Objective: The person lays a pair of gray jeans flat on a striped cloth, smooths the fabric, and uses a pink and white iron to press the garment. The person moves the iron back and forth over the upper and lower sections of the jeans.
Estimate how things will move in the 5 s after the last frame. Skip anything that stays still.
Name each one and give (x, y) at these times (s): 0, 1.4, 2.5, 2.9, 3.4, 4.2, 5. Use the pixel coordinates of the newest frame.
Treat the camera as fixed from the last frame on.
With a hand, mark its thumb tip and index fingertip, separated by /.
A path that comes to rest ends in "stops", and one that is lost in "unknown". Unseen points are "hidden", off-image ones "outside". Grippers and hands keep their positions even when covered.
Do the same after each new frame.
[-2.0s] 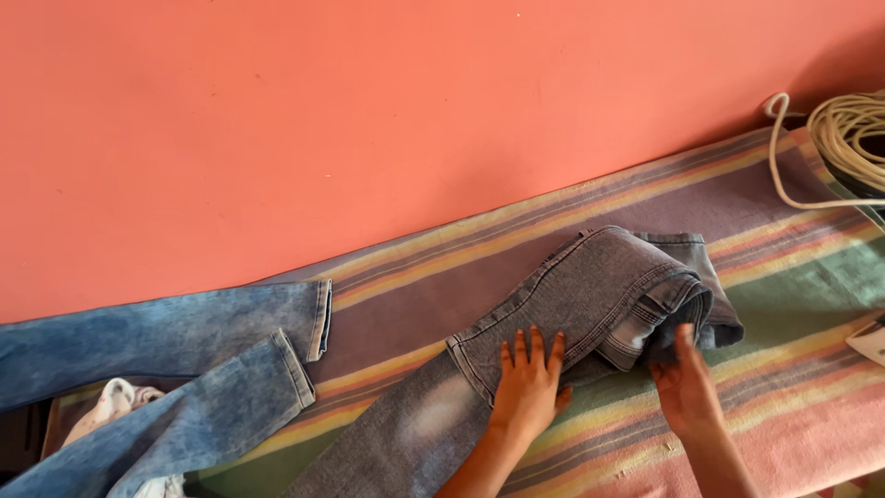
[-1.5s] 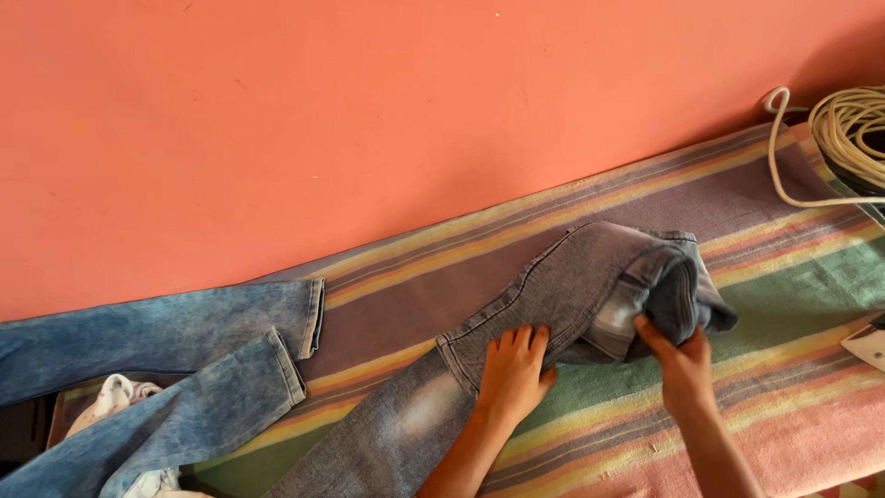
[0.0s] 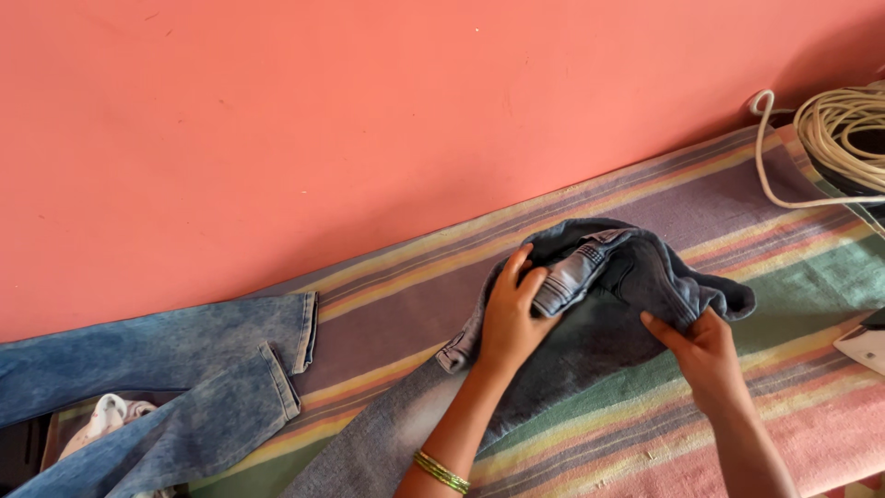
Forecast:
gray jeans: (560, 332) (580, 282) (631, 241) (583, 344) (597, 353) (607, 373) (611, 402)
left hand: (562, 307)/(547, 273) (542, 167)/(565, 137) (407, 243)/(389, 223) (391, 362)/(391, 346) (405, 364)/(416, 352) (516, 360)/(529, 326) (550, 375)/(545, 345)
right hand: (648, 319)/(649, 305) (550, 364)/(567, 340) (738, 171)/(736, 153) (620, 366)/(588, 348) (614, 432)/(597, 386) (753, 341)/(749, 310) (770, 458)/(741, 425)

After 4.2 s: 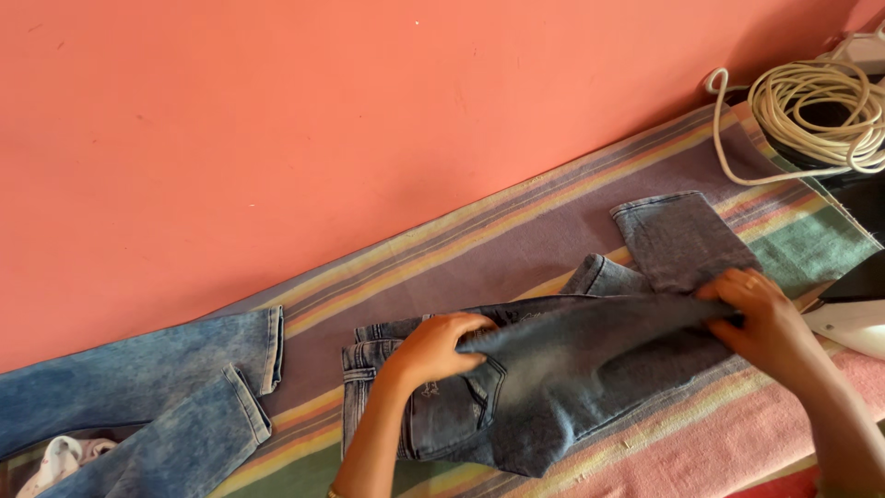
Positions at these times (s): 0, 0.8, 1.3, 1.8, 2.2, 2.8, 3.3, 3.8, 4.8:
gray jeans: (574, 367) (579, 395) (579, 392) (565, 386) (531, 362) (525, 321) (514, 297) (541, 292) (520, 304)
left hand: (483, 360)/(495, 325) (517, 374)/(512, 343) (493, 337)/(489, 298) (461, 345)/(462, 320) (411, 321)/(403, 289) (471, 281)/(469, 262) (660, 291)/(671, 251) (769, 285)/(784, 229) (717, 284)/(701, 269)
right hand: (711, 325)/(706, 295) (732, 439)/(705, 408) (640, 278)/(657, 259) (649, 267)/(660, 261) (774, 172)/(797, 166) (706, 216)/(737, 198) (712, 255)/(709, 252) outside (763, 220)/(784, 223)

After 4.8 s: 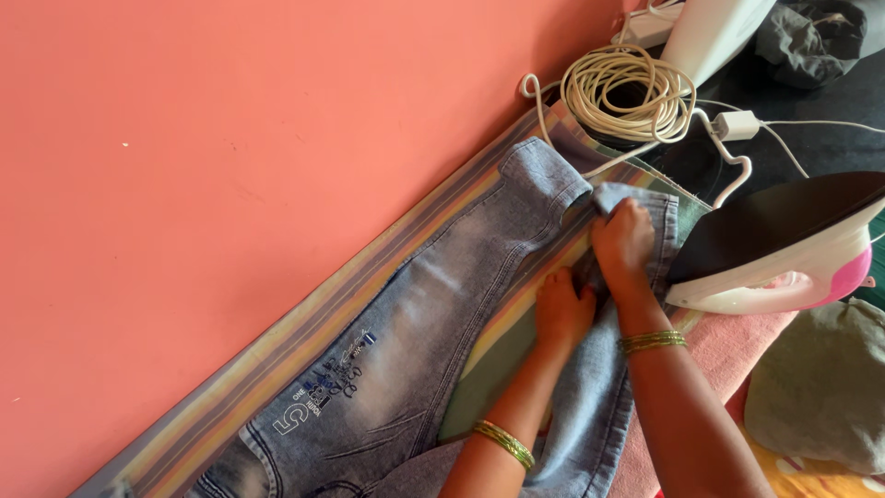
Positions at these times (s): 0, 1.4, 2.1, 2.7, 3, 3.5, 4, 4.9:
gray jeans: (429, 367) (428, 390) (428, 390) (424, 402) (418, 410) (427, 397) (406, 410) (357, 411)
left hand: (587, 287)/(571, 276) (593, 353)/(582, 309) (571, 408)/(557, 363) (536, 410)/(534, 377) (381, 357)/(379, 329) (328, 371)/(305, 367) (274, 403)/(253, 414) (125, 476)/outside
right hand: (601, 218)/(617, 217) (562, 253)/(583, 225) (551, 320)/(567, 281) (541, 349)/(540, 328) (475, 318)/(470, 301) (349, 357)/(328, 339) (296, 376)/(296, 364) (183, 452)/(183, 427)

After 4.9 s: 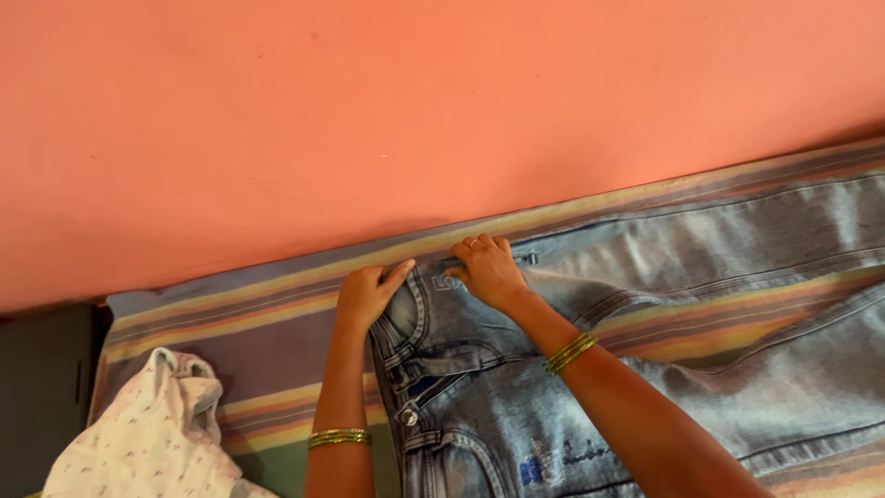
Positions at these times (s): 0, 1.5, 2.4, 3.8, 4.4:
gray jeans: (595, 325) (570, 371) (589, 376) (621, 347) (585, 343)
left hand: (413, 264)/(386, 292) (339, 314)/(326, 292) (555, 313)/(542, 285) (653, 304)/(649, 276) (636, 329)/(624, 301)
right hand: (448, 272)/(453, 255) outside (684, 288)/(700, 273) (869, 239)/outside (877, 270)/outside

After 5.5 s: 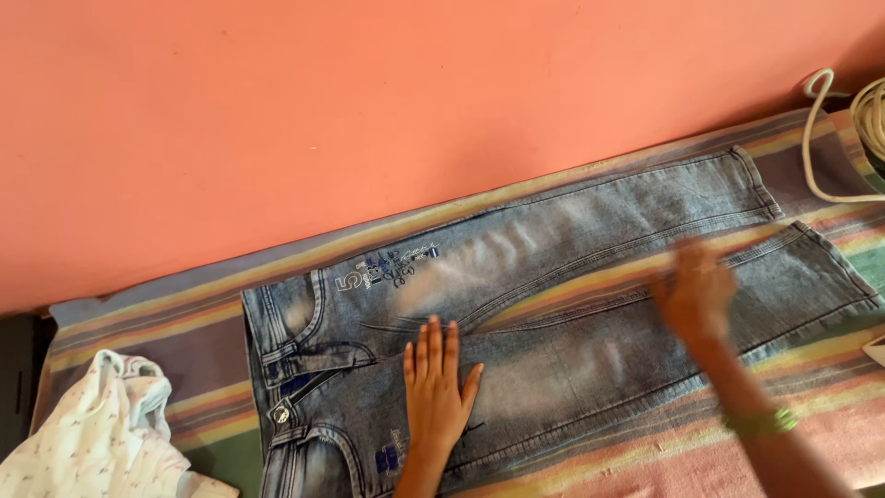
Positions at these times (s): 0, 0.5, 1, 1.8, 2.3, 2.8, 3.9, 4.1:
pink and white iron: (875, 350) (875, 350) (875, 350) (875, 350) (875, 350) (875, 350) outside outside
left hand: (480, 365)/(449, 323) (463, 385)/(424, 347) (529, 370)/(517, 330) (659, 365)/(647, 318) (750, 372)/(741, 322) (798, 363)/(802, 326) (805, 356)/(805, 314) (757, 388)/(751, 335)
right hand: (654, 271)/(684, 244) (500, 380)/(508, 326) (539, 366)/(549, 319) (685, 326)/(709, 290) (795, 361)/(809, 334) outside outside outside

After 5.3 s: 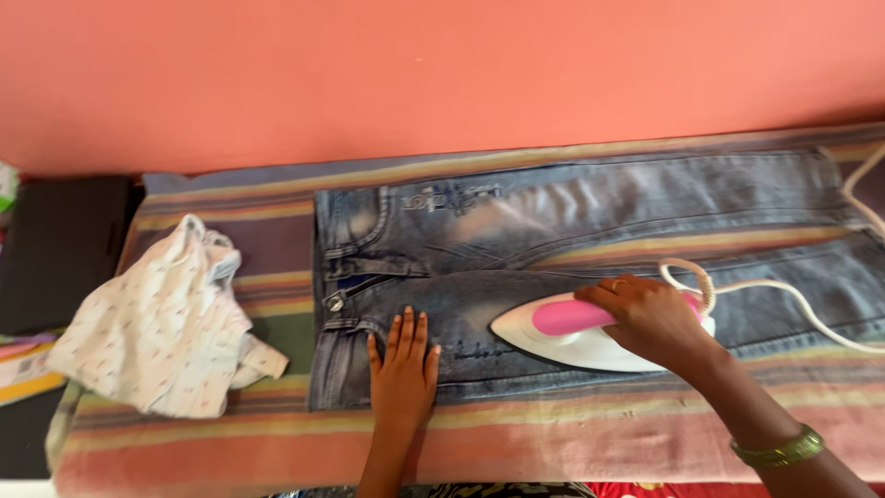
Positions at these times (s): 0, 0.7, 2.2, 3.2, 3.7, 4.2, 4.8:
pink and white iron: (595, 329) (528, 348) (448, 361) (443, 357) (430, 355) (405, 333) (402, 364)
left hand: (436, 348)/(418, 314) (375, 371)/(369, 338) (379, 352)/(356, 334) (358, 349)/(350, 333) (342, 387)/(343, 354) (340, 380)/(323, 358) (337, 378)/(312, 364)
right hand: (601, 318)/(582, 292) (532, 349)/(523, 308) (453, 350)/(447, 307) (450, 350)/(448, 308) (438, 330)/(443, 289) (407, 310)/(414, 271) (418, 345)/(408, 305)

